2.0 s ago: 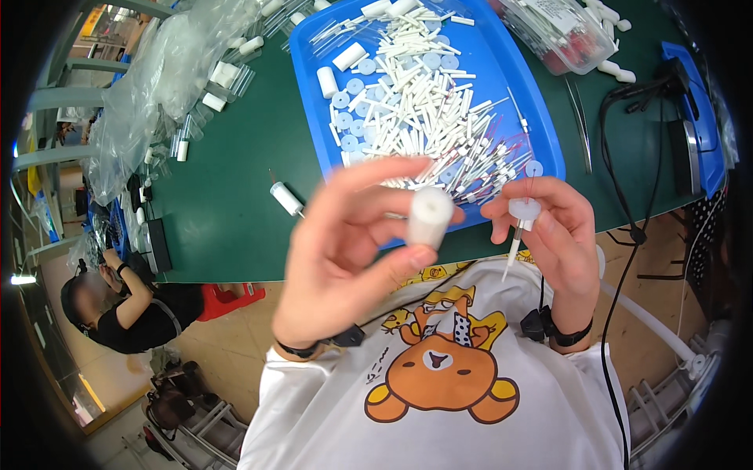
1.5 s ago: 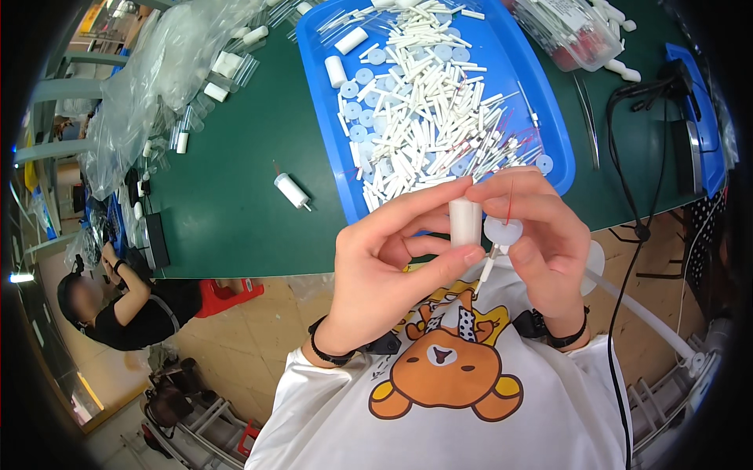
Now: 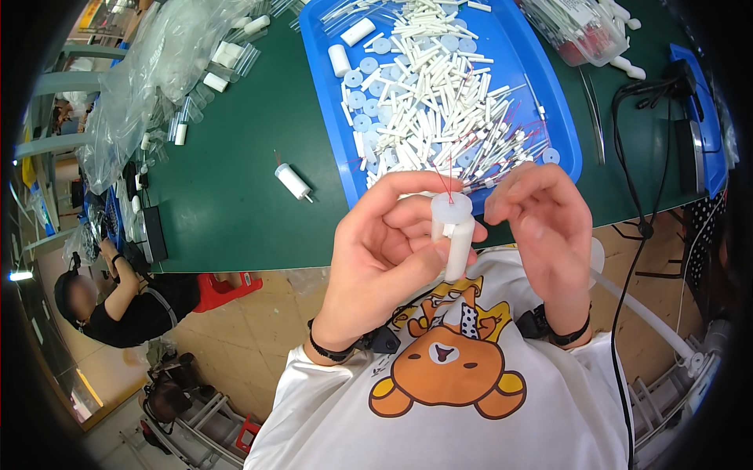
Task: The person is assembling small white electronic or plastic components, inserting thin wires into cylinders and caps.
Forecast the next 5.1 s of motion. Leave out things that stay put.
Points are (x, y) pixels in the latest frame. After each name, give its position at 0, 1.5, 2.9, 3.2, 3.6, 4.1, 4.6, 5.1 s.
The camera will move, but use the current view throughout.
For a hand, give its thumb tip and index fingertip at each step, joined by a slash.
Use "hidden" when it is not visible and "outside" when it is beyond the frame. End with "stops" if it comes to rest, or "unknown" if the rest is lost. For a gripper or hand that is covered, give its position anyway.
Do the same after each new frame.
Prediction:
white foam cylinder: (454, 248) (469, 250) hidden (427, 11) (472, 241) (500, 238) (462, 247) (451, 240)
round cap with red-wired rod: (452, 208) (475, 222) (414, 17) (425, 3) (489, 232) (539, 215) (497, 252) (480, 236)
clear tube sleeve: hidden hidden hidden hidden (393, 188) (377, 225) (431, 254) (431, 243)
left hand: (444, 242)/(446, 183) (455, 260)/(444, 232) outside (262, 396)/(292, 392) (331, 219)/(374, 170) (388, 256)/(400, 212) (450, 256)/(433, 236) (453, 256)/(445, 230)
right hand: (532, 227)/(510, 186) (476, 291)/(485, 217) (408, 31)/(413, 14) (427, 23)/outside (466, 276)/(449, 234) (494, 275)/(487, 198) (459, 260)/(456, 232) (445, 261)/(436, 222)

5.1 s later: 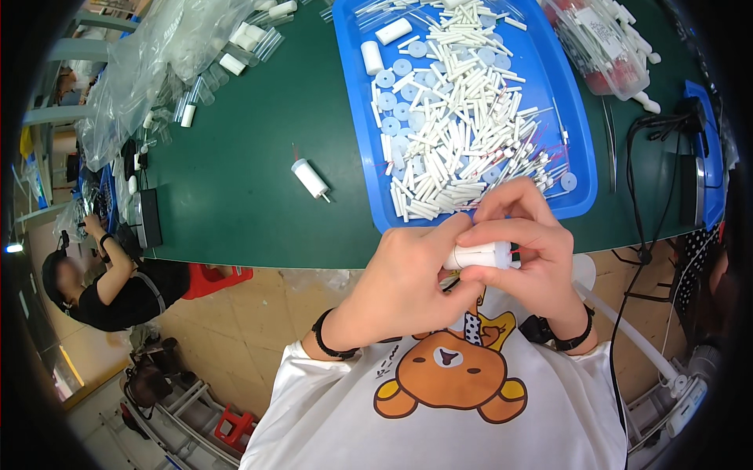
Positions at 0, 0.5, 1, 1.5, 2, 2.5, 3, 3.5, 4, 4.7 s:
white foam cylinder: (475, 255) (488, 254) (477, 256) (477, 258) (456, 272) (473, 300) (469, 278) (467, 283) (464, 287) (459, 292)
round cap with red-wired rod: (504, 254) (498, 242) (480, 228) (482, 233) (464, 247) (476, 278) (470, 267) (468, 275) (466, 270) (457, 273)
clear tube sleeve: (454, 256) (482, 262) (474, 268) (476, 267) (454, 277) (472, 304) hidden hidden hidden (460, 296)
left hand: (474, 270)/(469, 244) (469, 247)/(496, 261) (459, 233)/(503, 258) (467, 245)/(505, 247) (442, 238)/(481, 240) (472, 284)/(491, 299) (476, 269)/(482, 285) (476, 271)/(487, 282) (462, 275)/(481, 281) (464, 278)/(474, 286)
right hand: (468, 275)/(466, 237) (516, 250)/(514, 205) (494, 246)/(497, 216) (491, 250)/(501, 236) (490, 262)/(485, 247) (458, 332)/(466, 271) (444, 298)/(454, 269) (456, 296)/(447, 281) (452, 300)/(446, 273) (443, 316)/(440, 279)

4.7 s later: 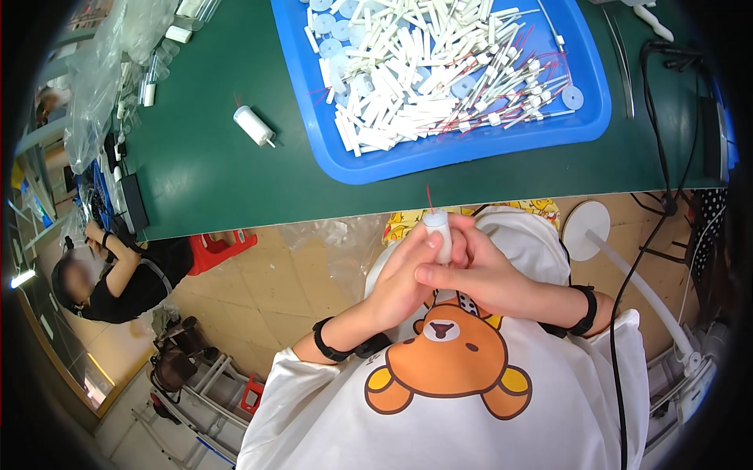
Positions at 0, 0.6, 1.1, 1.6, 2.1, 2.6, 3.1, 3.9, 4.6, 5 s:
white foam cylinder: (440, 243) (448, 234) (441, 249) (429, 277) (404, 312) (417, 269) (389, 246) (242, 127) (229, 131) (229, 131)
round cap with red-wired rod: (435, 219) (447, 223) (445, 224) (424, 235) (408, 261) (424, 213) (388, 195) (245, 110) (231, 112) (231, 112)
clear tube sleeve: (441, 248) hidden hidden (429, 282) (404, 316) (416, 273) (392, 248) (239, 130) (233, 132) (233, 132)
capped white cylinder assembly: (253, 126) (253, 126) (253, 126) (253, 126) (253, 126) (253, 126) (253, 126) (222, 126) (216, 129) (216, 129)
left hand: (443, 225)/(459, 234) (466, 234)/(467, 231) (459, 230)/(465, 228) (429, 252)/(501, 259) (365, 297)/(433, 339) (362, 275)/(488, 272) (357, 227)/(445, 217) (246, 130)/(199, 127) (404, 120)/(405, 91) (406, 116)/(404, 85)
right hand: (424, 273)/(423, 227) (432, 241)/(429, 221) (415, 226)/(426, 236) (448, 371)/(444, 227) (396, 340)/(413, 251) (403, 309)/(441, 210) (379, 289)/(396, 193) (410, 204)/(381, 153) (545, 65)/(526, 43) (481, 13)/(472, 12)

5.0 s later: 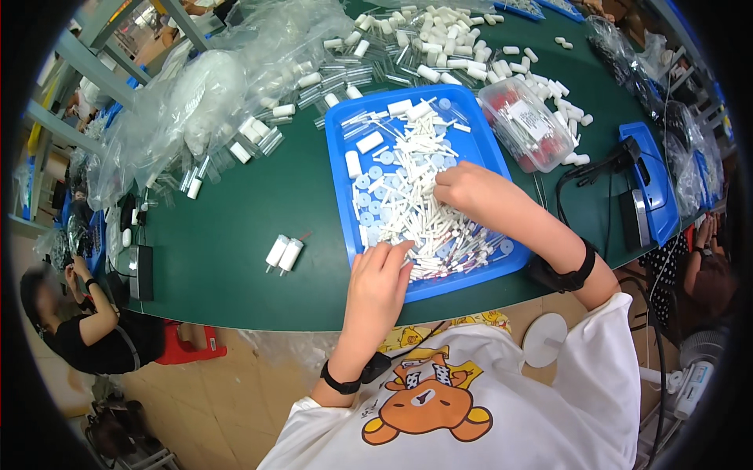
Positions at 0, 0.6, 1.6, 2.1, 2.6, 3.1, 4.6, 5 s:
pale blue round cap: hidden hidden hidden hidden hidden (405, 246) (430, 263) (421, 269)
thin rod with red wires: hidden hidden hidden hidden (440, 253) (508, 233) (495, 265) (482, 266)
left hand: (408, 266)/(410, 248) (408, 267)/(409, 253) (408, 268)/(409, 256) (413, 270)/(405, 243) (429, 258)/(424, 231) (405, 256)/(397, 231) (429, 283)/(432, 250) (422, 284)/(423, 255)
right hand: (456, 201)/(450, 200) (475, 125)/(472, 119) (444, 137)/(443, 131) (462, 177)/(454, 168) (447, 259)/(438, 248) (481, 243)/(489, 225) (468, 272)/(479, 258) (469, 266)/(471, 257)

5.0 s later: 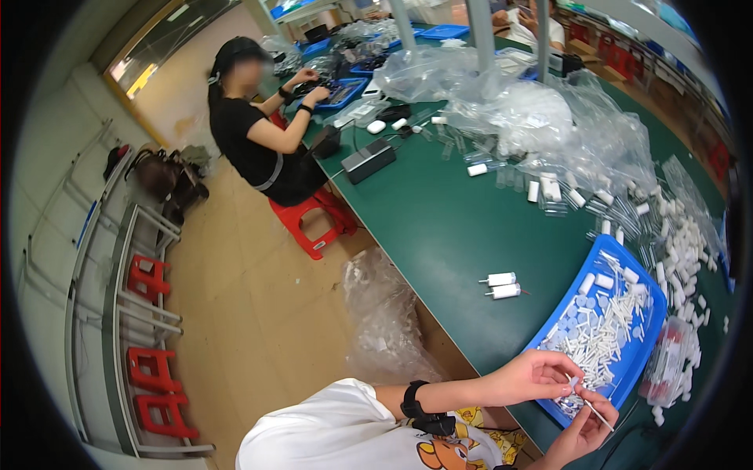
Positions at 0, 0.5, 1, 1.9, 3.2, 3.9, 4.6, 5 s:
pale blue round cap: (573, 382) (569, 387) (570, 403) (575, 417) (571, 410) (571, 410) (569, 418) (568, 415)
thin rod with red wires: (594, 411) (596, 410) (595, 425) (597, 448) (587, 448) (584, 452) (580, 447) (578, 438)
left hand: (566, 390)/(580, 376) (561, 397)/(576, 383) (563, 408)/(578, 395) (566, 422)/(585, 410) (560, 417)/(583, 402) (559, 414)/(582, 402) (560, 424)/(579, 408) (557, 424)/(577, 406)
right hand: (590, 405)/(595, 402) (587, 405)/(596, 402) (583, 415)/(596, 414) (578, 427)/(597, 421) (567, 432)/(583, 424) (565, 434)/(581, 426) (566, 428)/(582, 418) (566, 429)/(582, 419)

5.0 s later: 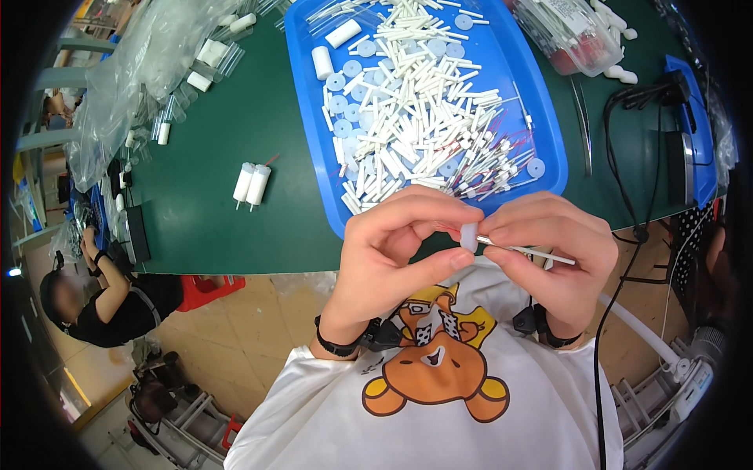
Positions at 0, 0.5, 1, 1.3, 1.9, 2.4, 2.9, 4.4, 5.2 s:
pale blue round cap: (468, 237) (466, 260) (471, 259) (477, 261) (499, 255) (509, 244) (539, 234) (506, 228) (493, 209)
thin rod with red wires: (527, 250) (514, 257) (508, 254) (512, 265) (527, 264) (511, 261) (530, 265) (496, 269) (484, 230)
white foam cylinder: (342, 33) (342, 33) (342, 33) (342, 33) (342, 33) (342, 33) (342, 31) (477, 241) (479, 231)
left hand: (465, 264)/(469, 209) (463, 280)/(466, 238) (463, 273)/(466, 237) (471, 271)/(484, 237) (489, 270)/(488, 252) (482, 230)/(487, 179) (338, 42)/(331, 26) (471, 246)/(485, 202) (485, 242)/(468, 209)
right hand: (494, 250)/(495, 226) (485, 266)/(483, 247) (485, 264)/(478, 248) (490, 274)/(485, 257) (515, 277)/(506, 248) (517, 256)/(509, 213) (539, 253)/(529, 214) (502, 241)/(499, 205) (504, 222)/(496, 192)

